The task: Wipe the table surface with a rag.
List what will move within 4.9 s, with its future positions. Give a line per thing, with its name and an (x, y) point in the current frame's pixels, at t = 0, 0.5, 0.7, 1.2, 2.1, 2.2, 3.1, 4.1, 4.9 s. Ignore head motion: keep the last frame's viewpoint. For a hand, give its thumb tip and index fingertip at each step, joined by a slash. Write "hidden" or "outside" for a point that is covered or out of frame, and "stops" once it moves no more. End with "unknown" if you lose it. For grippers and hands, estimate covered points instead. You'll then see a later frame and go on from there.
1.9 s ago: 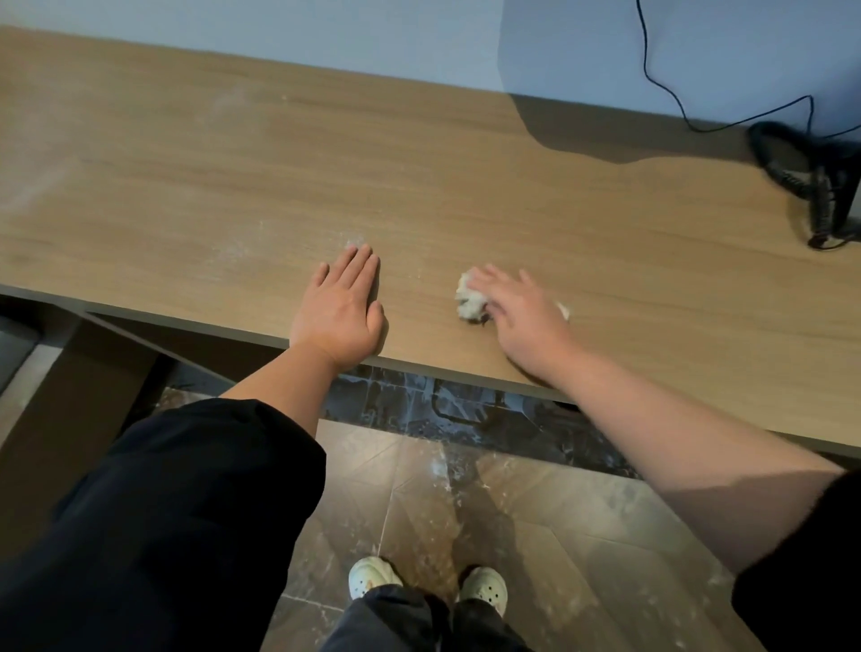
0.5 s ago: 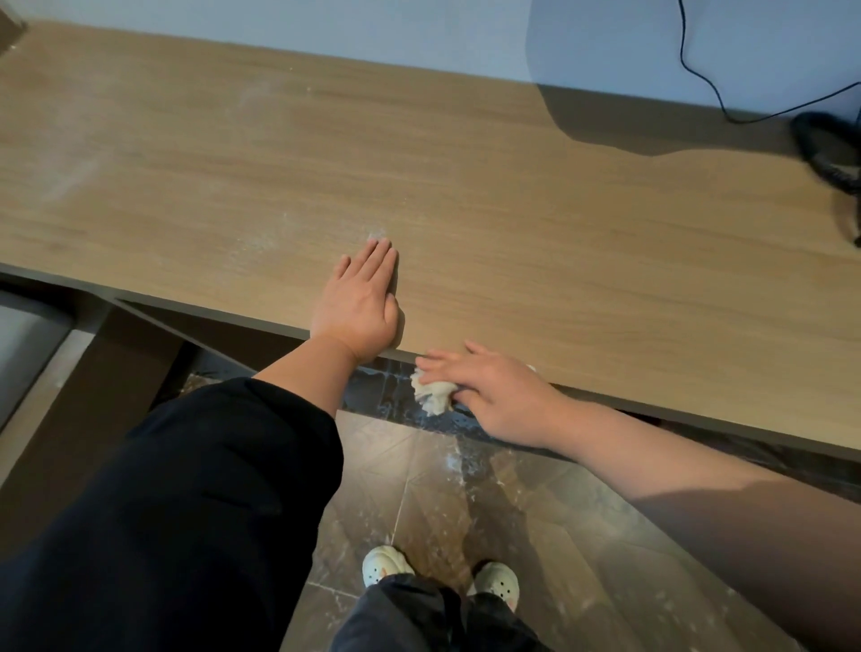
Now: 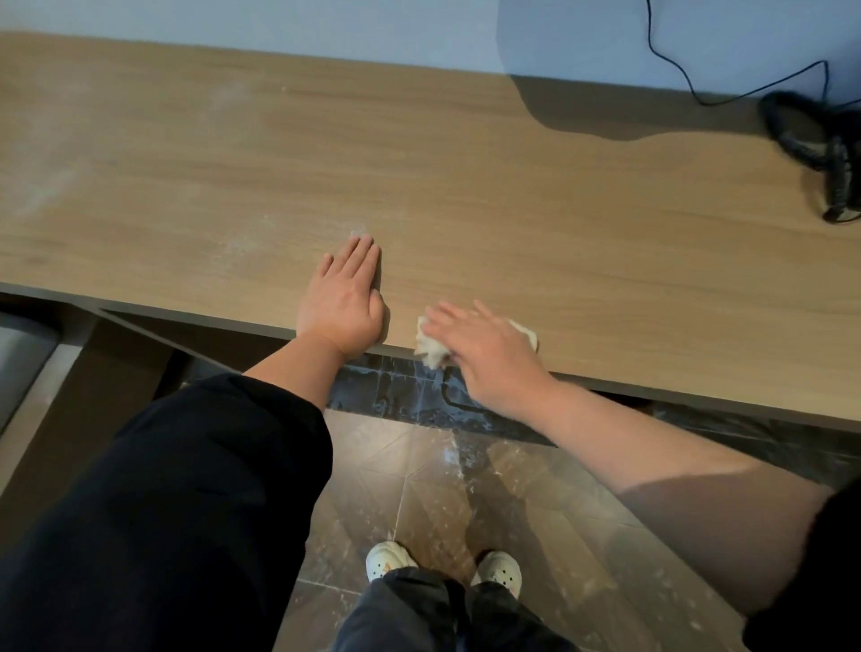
crumpled white rag: (435, 344) (508, 245) (511, 236) (417, 217) (347, 187) (317, 209) (272, 247) (334, 235) (248, 262)
left hand: (377, 284)/(372, 238) (385, 280)/(374, 235) (345, 269)/(333, 222) (244, 243)/(225, 205) (243, 244)/(229, 203) (242, 244)/(228, 203) (240, 245)/(231, 204) (240, 244)/(233, 208) (198, 248)/(184, 206)
right hand: (459, 349)/(419, 315) (515, 252)/(524, 221) (514, 247)/(534, 212) (427, 243)/(447, 197) (364, 197)/(364, 162) (335, 214)/(328, 175) (287, 238)/(259, 221) (346, 251)/(360, 211) (249, 263)/(260, 229)

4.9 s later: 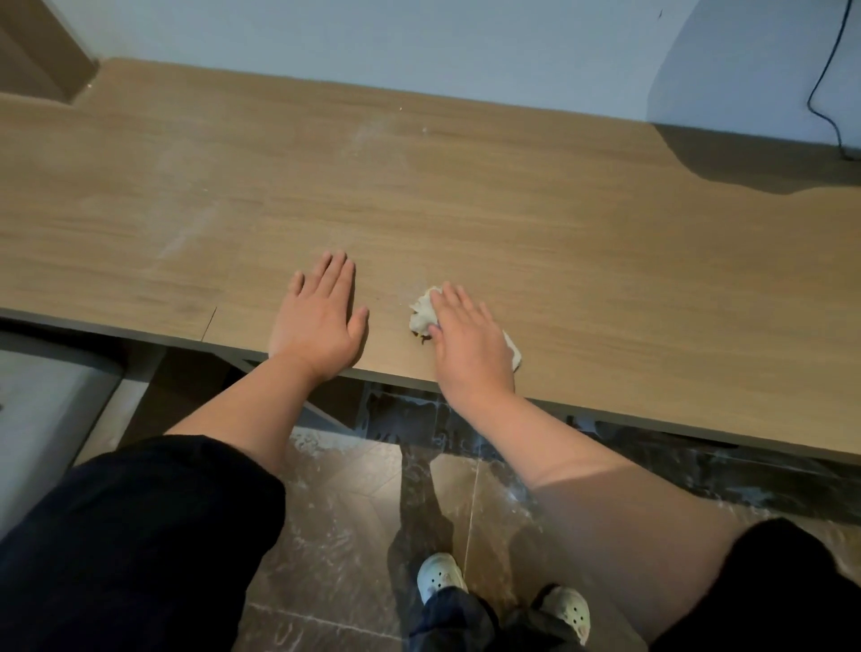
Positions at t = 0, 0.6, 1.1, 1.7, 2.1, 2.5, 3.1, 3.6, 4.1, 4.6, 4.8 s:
crumpled white rag: (426, 315) (476, 253) (393, 315) (442, 279) (409, 331) (431, 281) (456, 237) (539, 142) (446, 106) (383, 101) (363, 130)
left hand: (363, 298)/(345, 251) (359, 298)/(346, 253) (355, 297)/(348, 252) (356, 298)/(347, 254) (356, 298)/(346, 254) (356, 297)/(346, 253) (359, 286)/(340, 239) (345, 187)/(325, 150) (326, 177)/(303, 149) stops
right hand: (433, 318)/(436, 280) (488, 252)/(488, 227) (401, 312)/(377, 286) (451, 283)/(442, 250) (419, 332)/(397, 318) (445, 286)/(442, 250) (475, 249)/(473, 215) (548, 146)/(547, 133) (457, 112)/(452, 104) (395, 99)/(385, 89) (374, 130)/(357, 113)

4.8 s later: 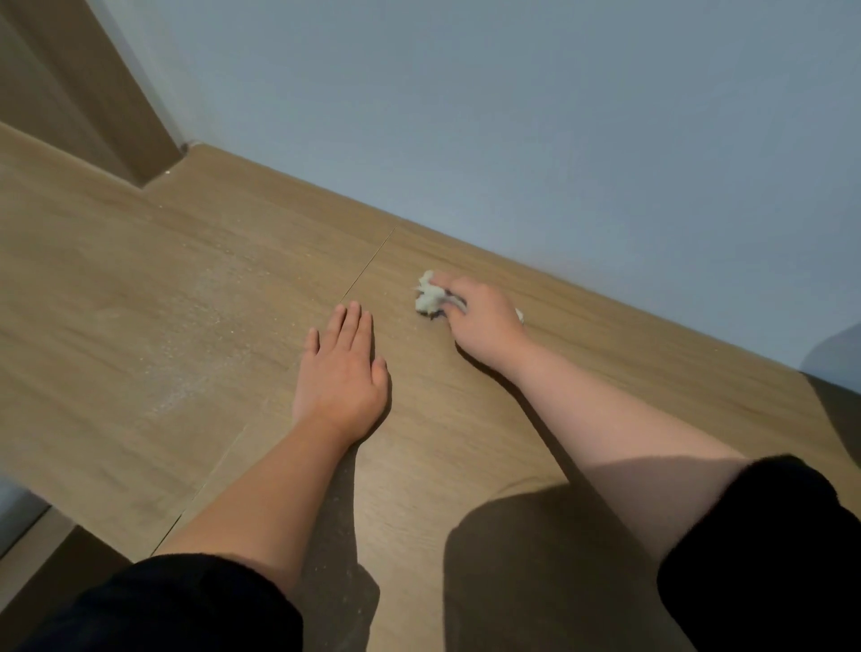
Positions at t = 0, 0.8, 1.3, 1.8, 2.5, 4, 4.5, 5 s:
crumpled white rag: (433, 296) (424, 272) (499, 283) (437, 373) (724, 367) (596, 346) (603, 331) (449, 373)
left hand: (376, 349)/(361, 301) (375, 351)/(362, 302) (372, 351)/(365, 306) (369, 346)/(366, 305) (530, 363)/(525, 307) (553, 384)/(548, 326) (475, 387)/(474, 322) (285, 471)/(307, 391)
right hand: (446, 301)/(431, 273) (434, 279)/(422, 251) (514, 295)/(498, 272) (456, 380)/(438, 343) (747, 380)/(744, 353) (619, 351)/(597, 320) (616, 350)/(617, 317) (463, 393)/(465, 350)

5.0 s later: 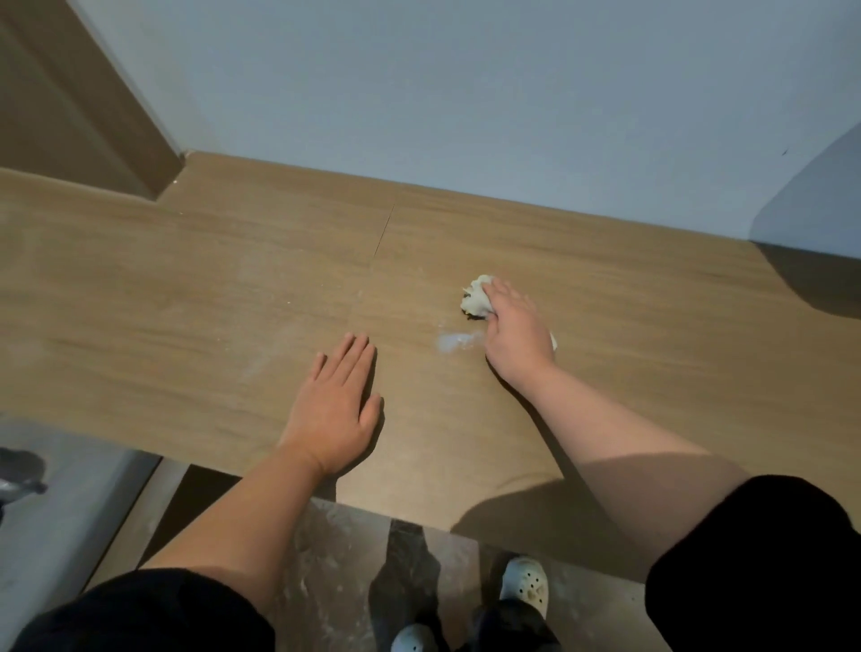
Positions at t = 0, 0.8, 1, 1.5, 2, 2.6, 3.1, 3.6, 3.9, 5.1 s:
crumpled white rag: (479, 298) (455, 365) (435, 396) (551, 460) (478, 365) (422, 346) (476, 296) (426, 223) (393, 243) (377, 432)
left hand: (379, 389)/(370, 335) (371, 397)/(362, 344) (370, 398)/(360, 344) (341, 414)/(338, 361) (337, 412)/(334, 359) (340, 411)/(335, 357) (340, 411)/(337, 357) (335, 417)/(339, 358) (332, 419)/(337, 359) (334, 410)/(334, 357)
right hand: (496, 311)/(487, 278) (479, 379)/(462, 338) (461, 406)/(436, 365) (561, 511)/(585, 444) (491, 402)/(500, 348) (445, 354)/(425, 321) (489, 323)/(492, 281) (434, 238)/(435, 215) (411, 252)/(390, 232) (387, 436)/(366, 403)

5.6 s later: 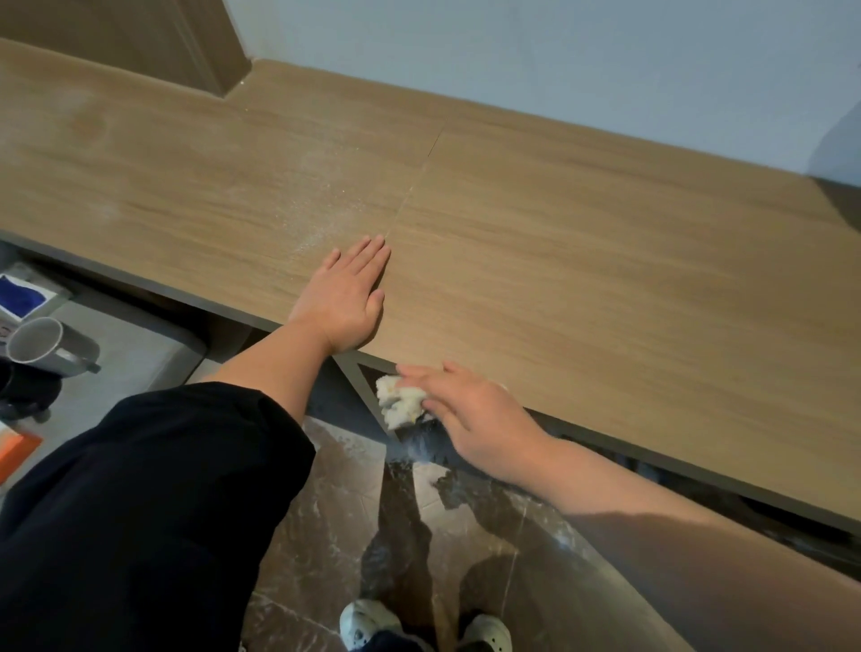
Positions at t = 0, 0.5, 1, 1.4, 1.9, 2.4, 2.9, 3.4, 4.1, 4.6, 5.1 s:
crumpled white rag: (402, 402) (429, 339) (483, 260) (502, 224) (461, 224) (424, 176) (355, 197) (435, 128) (405, 124) (336, 196) (402, 206)
left hand: (380, 284)/(385, 239) (380, 284)/(385, 239) (382, 284)/(386, 237) (382, 284)/(386, 236) (366, 271)/(354, 211) (283, 201)/(273, 167) (290, 206)/(281, 166) (288, 206)/(283, 163) (283, 205)/(281, 164) (279, 205)/(283, 166) (226, 220)/(227, 177)
right hand: (422, 395)/(391, 372) (445, 343)/(420, 310) (500, 268)/(493, 240) (513, 240)/(513, 206) (467, 238)/(478, 208) (429, 190)/(442, 161) (374, 209)/(368, 169) (442, 138)/(450, 120) (409, 126)/(413, 108) (347, 195)/(339, 189) (409, 234)/(433, 194)

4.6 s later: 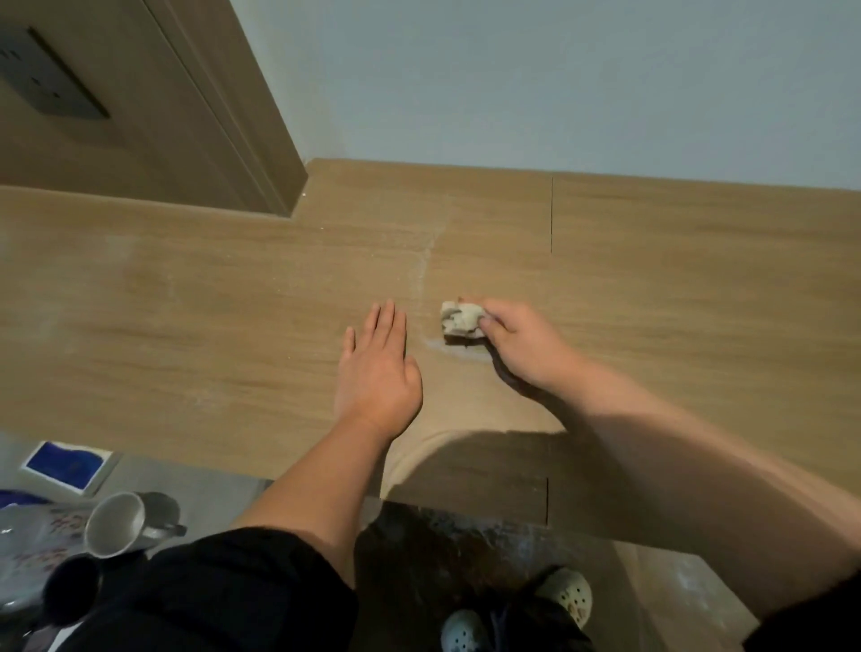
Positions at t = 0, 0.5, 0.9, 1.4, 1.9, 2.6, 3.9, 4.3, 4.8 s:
crumpled white rag: (463, 320) (549, 323) (422, 329) (608, 403) (482, 349) (488, 284) (402, 170) (366, 291) (346, 161)
left hand: (408, 348)/(397, 298) (362, 387)/(347, 332) (356, 397)/(343, 343) (354, 398)/(344, 345) (356, 396)/(345, 343) (350, 373)/(331, 321) (323, 301)/(305, 264) (323, 303)/(304, 261) (320, 304)/(297, 261)
right hand: (480, 319)/(462, 309) (570, 358)/(585, 304) (445, 355)/(440, 297) (621, 451)/(643, 389) (504, 389)/(518, 329) (508, 301)/(506, 264) (415, 168)/(401, 158) (381, 281)/(349, 275) (360, 157)/(348, 151)

